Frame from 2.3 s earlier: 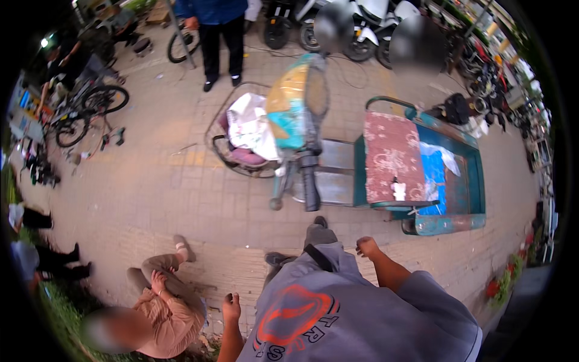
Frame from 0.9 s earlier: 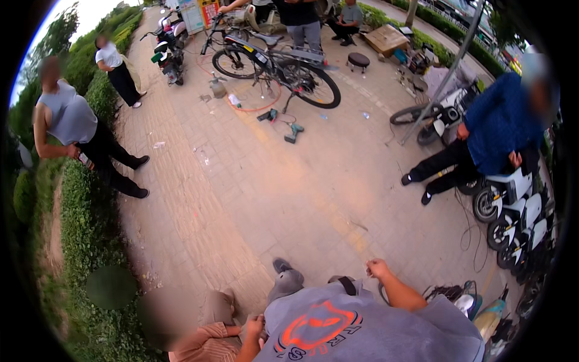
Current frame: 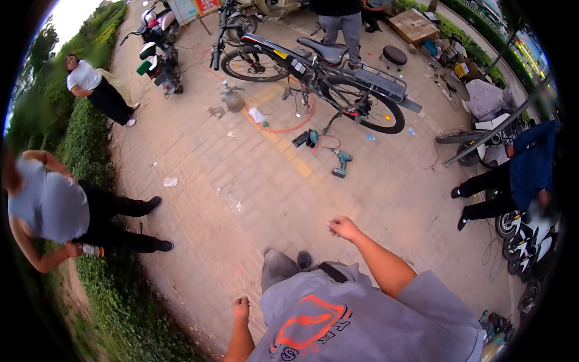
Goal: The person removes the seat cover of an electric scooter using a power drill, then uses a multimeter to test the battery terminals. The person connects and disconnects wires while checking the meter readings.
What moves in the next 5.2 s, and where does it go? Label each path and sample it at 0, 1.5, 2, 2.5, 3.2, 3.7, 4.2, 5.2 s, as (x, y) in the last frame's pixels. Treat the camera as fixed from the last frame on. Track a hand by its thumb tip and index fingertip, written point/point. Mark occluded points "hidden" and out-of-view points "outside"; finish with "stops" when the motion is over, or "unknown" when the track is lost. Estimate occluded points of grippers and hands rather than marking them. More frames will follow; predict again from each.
teal cordless power drill: (342, 163) (333, 173) (236, 150) (176, 93) (163, 67) (159, 47) (167, 26) (172, 38)
left hand: (245, 297)/(246, 299) (318, 210)/(319, 214) (229, 162)/(249, 151) (189, 122)/(184, 115) (145, 91)/(145, 90) (155, 56)/(158, 54) (164, 34)/(165, 32) (143, 53)/(141, 56)
right hand: (327, 224)/(330, 228) (337, 172)/(339, 175) (258, 162)/(254, 160) (168, 112)/(169, 112) (163, 72)/(167, 68) (159, 51)/(163, 46) (166, 29)/(169, 27) (173, 36)/(172, 39)

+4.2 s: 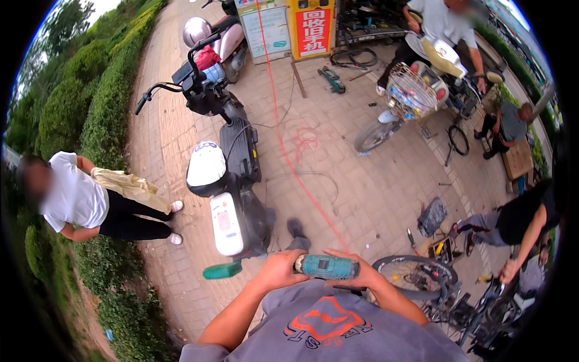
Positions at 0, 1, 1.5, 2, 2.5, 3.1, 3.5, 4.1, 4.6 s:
teal cordless power drill: (327, 267) (258, 133) (249, 147) (248, 153) (246, 154) (254, 158) (252, 157) (244, 155) (240, 155)
left hand: (310, 278)/(306, 255) (197, 177)/(193, 183) (197, 163)/(194, 170) (197, 163)/(194, 170) (198, 164)/(194, 171) (206, 166)/(202, 173) (205, 172)/(201, 179) (198, 168)/(195, 175) (197, 168)/(194, 174)
right hand: (328, 284)/(324, 249) (263, 135)/(258, 136) (254, 149)/(254, 149) (252, 154)/(249, 155) (252, 154)/(249, 155) (255, 151)/(249, 157) (256, 153)/(249, 158) (251, 154)/(248, 156) (246, 154)/(245, 155)

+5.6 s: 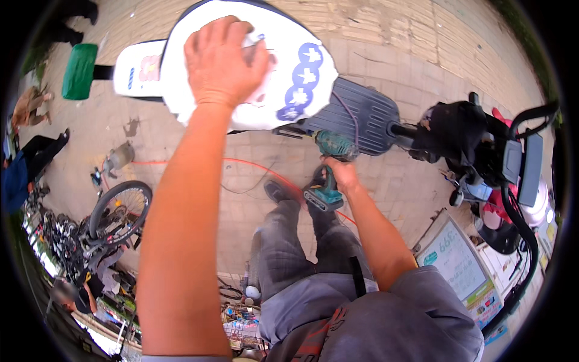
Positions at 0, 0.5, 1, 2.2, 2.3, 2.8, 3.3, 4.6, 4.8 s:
teal cordless power drill: (335, 150) (402, 169) (405, 166) hidden hidden (397, 145) (396, 150) (402, 175) (401, 179)
left hand: (259, 44)/(248, 29) (246, 44)/(237, 29) (240, 41)/(230, 26) (267, 61)/(254, 42) (269, 61)/(255, 41) (270, 57)/(256, 41) (242, 54)/(232, 35) (246, 46)/(237, 30) (242, 46)/(233, 30)
right hand: (323, 159)/(324, 156) (391, 169)/(393, 167) (393, 167)/(395, 166) (392, 137)/(392, 138) (392, 138)/(391, 138) (392, 138)/(393, 135) (388, 158)/(390, 157) (391, 176)/(393, 174) (390, 182)/(391, 180)

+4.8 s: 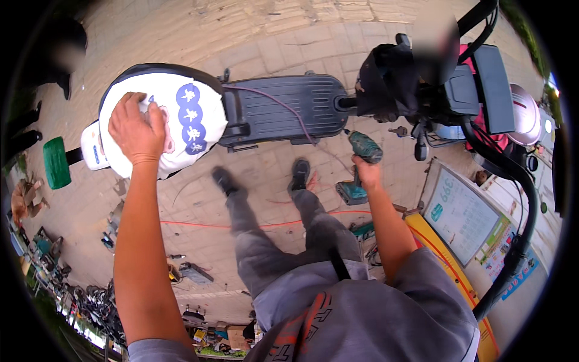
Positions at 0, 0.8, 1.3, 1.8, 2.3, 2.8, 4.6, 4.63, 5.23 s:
teal cordless power drill: (365, 150) (356, 93) (358, 88) (358, 88) (359, 85) (358, 85) (306, 114) (299, 113) (252, 85)
right hand: (354, 157)/(355, 154) (345, 92)/(350, 94) (347, 89)/(352, 92) (347, 90)/(350, 94) (347, 90)/(349, 95) (347, 91)/(349, 95) (305, 123)/(311, 112) (294, 125)/(300, 111) (245, 97)/(252, 90)

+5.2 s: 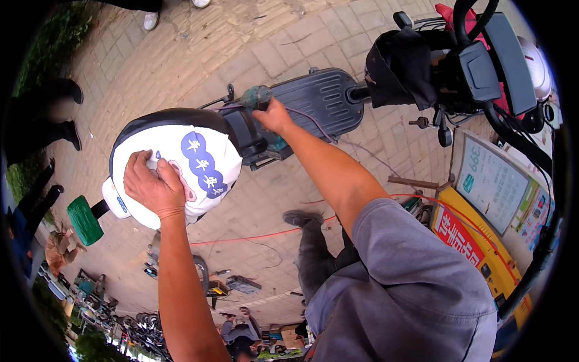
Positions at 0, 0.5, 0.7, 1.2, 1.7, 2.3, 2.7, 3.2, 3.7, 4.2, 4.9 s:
teal cordless power drill: (258, 99) (254, 97) (247, 100) (228, 99) (222, 94) (220, 99) (230, 90) (230, 87) (238, 89) (380, 141) (377, 146)
left hand: (162, 160)/(148, 152) (162, 160)/(147, 152) (163, 158)/(148, 151) (160, 158)/(145, 150) (155, 160)/(145, 150) (135, 187)/(127, 173) (261, 149)/(253, 140) (229, 97)/(228, 93) (230, 95)/(227, 90) (232, 92)/(226, 88) (291, 111)/(290, 105)
right hand: (254, 114)/(259, 103) (252, 111)/(259, 98) (251, 115)/(258, 100) (243, 113)/(245, 99) (239, 107)/(238, 99) (239, 111)/(239, 102) (242, 101)/(242, 93) (242, 100)/(241, 92) (247, 102)/(246, 95) (376, 154)/(380, 138) (383, 143)/(381, 142)

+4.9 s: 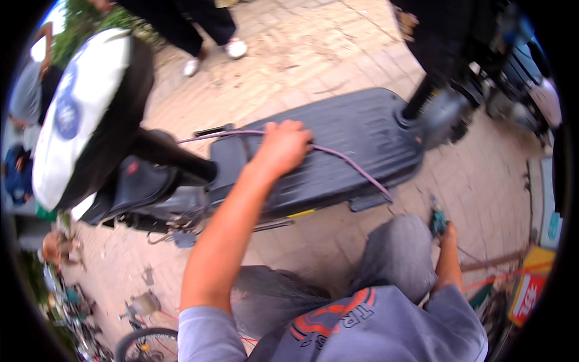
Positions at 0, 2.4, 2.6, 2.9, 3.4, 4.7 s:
teal cordless power drill: (438, 222) (444, 206) (440, 227) (412, 262) (424, 241) hidden
long purple cable: (344, 157) hidden hidden hidden (361, 134) (260, 269)
right hand: (446, 214)/(443, 216) (432, 220)/(431, 219) (433, 244)/(433, 238) (406, 282)/(412, 275) (409, 262)/(415, 257) (410, 342)/(398, 340)

